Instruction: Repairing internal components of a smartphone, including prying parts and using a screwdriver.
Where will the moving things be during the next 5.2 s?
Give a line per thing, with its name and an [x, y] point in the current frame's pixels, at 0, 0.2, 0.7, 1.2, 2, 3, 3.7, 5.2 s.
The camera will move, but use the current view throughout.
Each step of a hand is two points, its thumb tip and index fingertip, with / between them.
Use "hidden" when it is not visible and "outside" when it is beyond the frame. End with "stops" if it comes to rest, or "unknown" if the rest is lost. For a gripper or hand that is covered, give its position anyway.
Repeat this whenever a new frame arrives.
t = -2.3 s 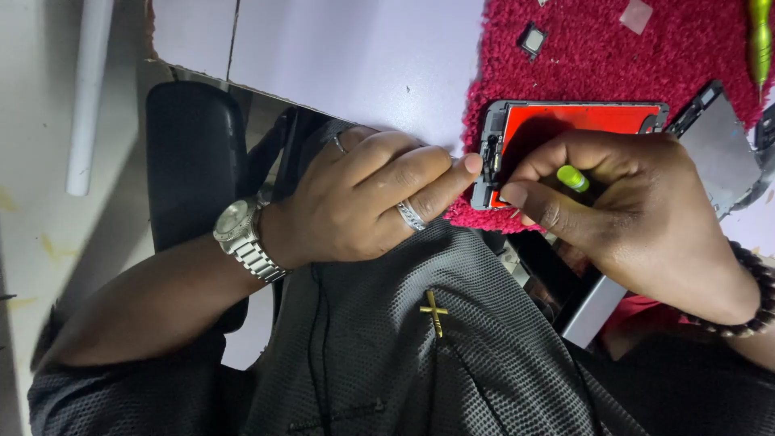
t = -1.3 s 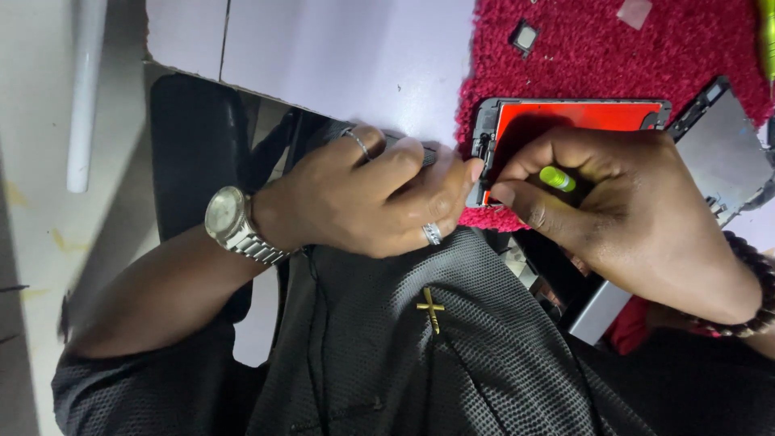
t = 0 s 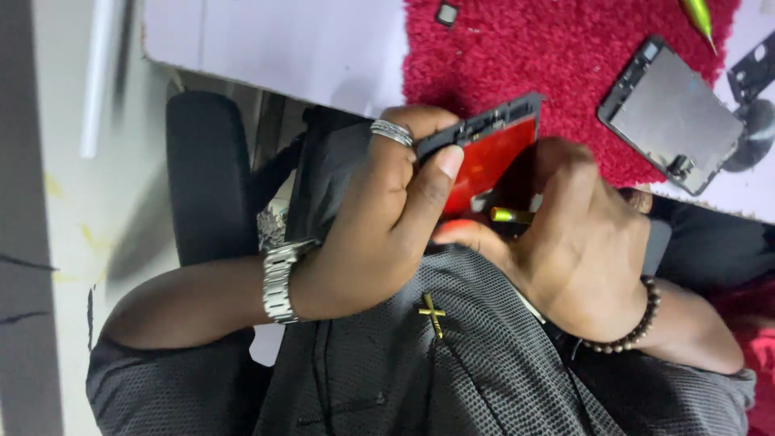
phone screen assembly with red backing: [487, 163] [494, 222] [519, 237] [520, 228] [525, 228] [511, 230] [513, 236] [518, 238]
green precision screwdriver: [511, 216] [591, 265] [598, 216] [585, 218] [573, 229] [548, 276] [549, 293] [544, 300]
left hand: [449, 159]/[454, 131] [475, 200]/[484, 186] [505, 234]/[510, 213] [509, 231]/[515, 209] [508, 250]/[514, 212] [513, 269]/[509, 209] [501, 257]/[510, 215] [507, 259]/[502, 230]
right hand: [445, 240]/[556, 148] [527, 257]/[572, 208] [533, 221]/[541, 204] [526, 219]/[544, 205] [523, 232]/[538, 211] [520, 254]/[533, 230] [531, 246]/[541, 238] [521, 257]/[535, 250]

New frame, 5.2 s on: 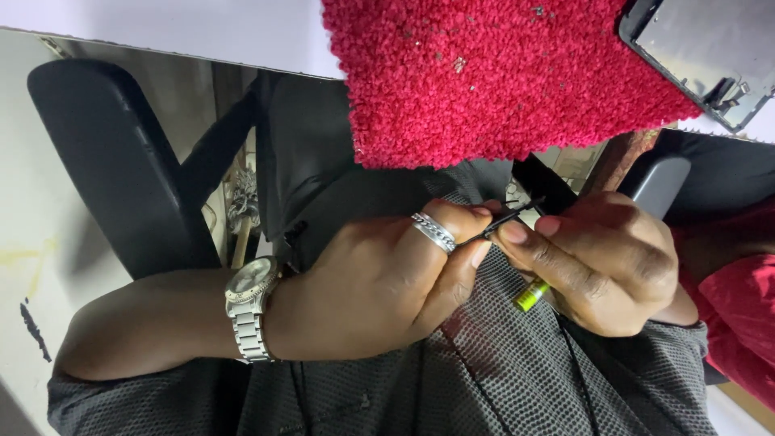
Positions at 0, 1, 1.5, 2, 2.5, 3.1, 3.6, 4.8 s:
phone screen assembly with red backing: [499, 224] [508, 235] [508, 244] [498, 237] [495, 236] [498, 232] [483, 223] [439, 142]
green precision screwdriver: [533, 293] [556, 228] [575, 235] [559, 213] [555, 213] [550, 224] [539, 217] [459, 224]
left hand: [483, 260]/[476, 221] [487, 264]/[476, 233] [486, 277]/[482, 242] [480, 263]/[481, 224] [480, 259]/[477, 226] [477, 263]/[478, 227] [467, 233]/[469, 206] [482, 57]/outside
right hand: [506, 238]/[521, 235] [498, 243]/[521, 217] [501, 255]/[528, 231] [508, 235]/[514, 217] [506, 234]/[514, 215] [500, 235]/[517, 217] [492, 215]/[505, 193] [402, 243]/[434, 133]

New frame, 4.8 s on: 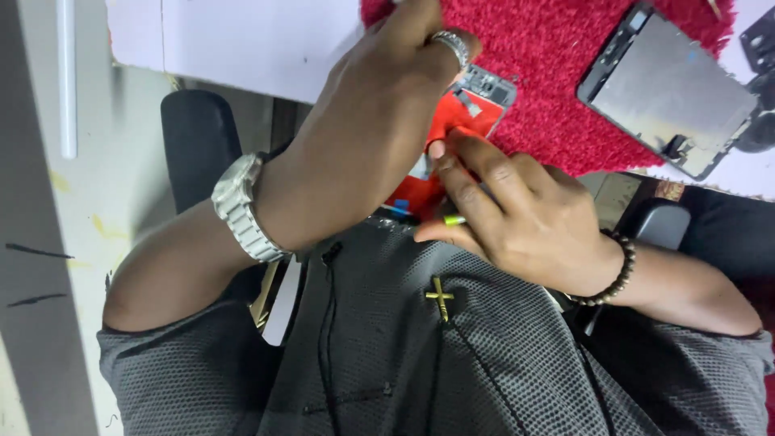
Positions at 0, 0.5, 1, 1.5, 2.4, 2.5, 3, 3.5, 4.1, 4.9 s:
phone screen assembly with red backing: [442, 151] [433, 136] [430, 136] [445, 129] [453, 124] [454, 119] [447, 127] [441, 127] [456, 123] [471, 113]
green precision screwdriver: [458, 220] [470, 222] [508, 200] [497, 208] [507, 208] [522, 204] [575, 62] [549, 82] [554, 91] [549, 66]
left hand: [466, 91]/[467, 51] [449, 90]/[441, 33] [427, 72]/[428, 61] [429, 102]/[437, 89] [458, 111]/[457, 93] [466, 118]/[462, 85] [441, 102]/[462, 90] [437, 94]/[453, 76] [466, 113]/[461, 88] [458, 102]/[466, 79]
right hand: [413, 235]/[441, 148] [419, 219]/[437, 146] [460, 178]/[451, 151] [455, 174]/[465, 148] [464, 173]/[476, 153] [474, 185]/[475, 148] [521, 88]/[483, 51] [513, 73]/[479, 75] [510, 97]/[491, 67] [505, 95]/[494, 75]

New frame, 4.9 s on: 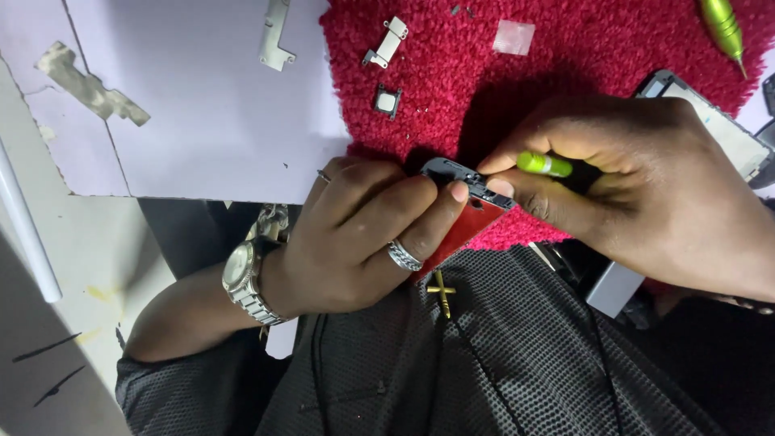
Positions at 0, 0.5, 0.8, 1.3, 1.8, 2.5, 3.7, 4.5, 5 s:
phone screen assembly with red backing: [463, 218] [471, 214] [473, 212] [483, 214] [509, 226] [453, 235] [461, 248] [476, 237] [480, 234]
green precision screwdriver: [549, 166] [536, 157] [536, 162] [542, 160] [553, 146] [502, 131] [552, 141] [541, 159] [541, 170]
left hand: [449, 205]/[457, 191] [456, 205]/[461, 193] [453, 213]/[461, 191] [465, 216]/[475, 196] [491, 214]/[522, 191] [455, 191]/[470, 180] [476, 210]/[478, 184] [484, 244]/[483, 200] [473, 226]/[471, 226]
right hand: [499, 195]/[487, 167] [502, 190]/[483, 162] [508, 199]/[481, 174] [499, 184]/[501, 191] [532, 199]/[553, 169] [508, 172]/[512, 181] [519, 182]/[510, 177] [514, 188]/[514, 184] [504, 196]/[508, 190]

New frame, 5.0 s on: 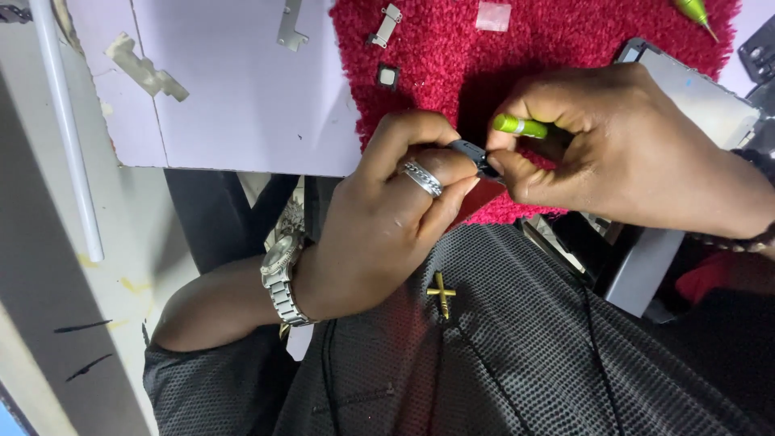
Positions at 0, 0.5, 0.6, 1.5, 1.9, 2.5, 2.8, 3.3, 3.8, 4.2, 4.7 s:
phone screen assembly with red backing: [476, 189] [474, 198] [474, 201] [489, 220] [488, 226] [479, 223] stops
green precision screwdriver: [528, 127] [532, 140] [532, 143] [594, 226] [619, 261] [602, 233] [596, 231] [592, 230] stops
left hand: [467, 176]/[465, 175] [473, 185]/[466, 134] [466, 180]/[461, 129] [480, 196]/[477, 180] [483, 204]/[479, 183] [476, 190]/[483, 174] stops

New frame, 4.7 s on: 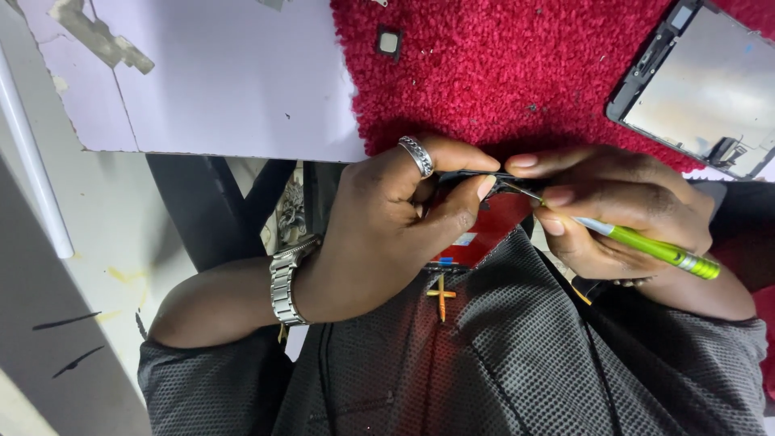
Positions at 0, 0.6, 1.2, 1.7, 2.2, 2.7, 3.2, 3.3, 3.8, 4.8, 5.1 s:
phone screen assembly with red backing: [489, 220] [484, 224] [493, 225] [489, 224] [486, 229] [470, 210] [520, 243] [545, 199] [521, 184] [489, 196] [489, 196]
green precision screwdriver: [618, 234] [617, 231] [616, 239] [596, 253] [595, 282] [544, 258] [614, 232] [648, 209] [595, 172] [632, 110] [645, 88]
left hand: [487, 186]/[493, 168] [475, 183]/[493, 159] [485, 192]/[493, 170] [480, 190]/[491, 172] [468, 196]/[486, 175] [429, 146]/[443, 120] [439, 198]/[444, 132] [425, 202]/[415, 139] [408, 177]/[401, 187] [416, 186]/[412, 192] [417, 186]/[407, 195]
right hand: [542, 210]/[555, 200] [543, 212]/[557, 196] [541, 221]/[554, 203] [527, 233]/[542, 214] [537, 244]/[540, 226] [430, 274]/[508, 221] [518, 252]/[562, 159] [565, 236]/[582, 156] [578, 233]/[546, 159] [743, 15]/[714, 75] [480, 196]/[477, 164]

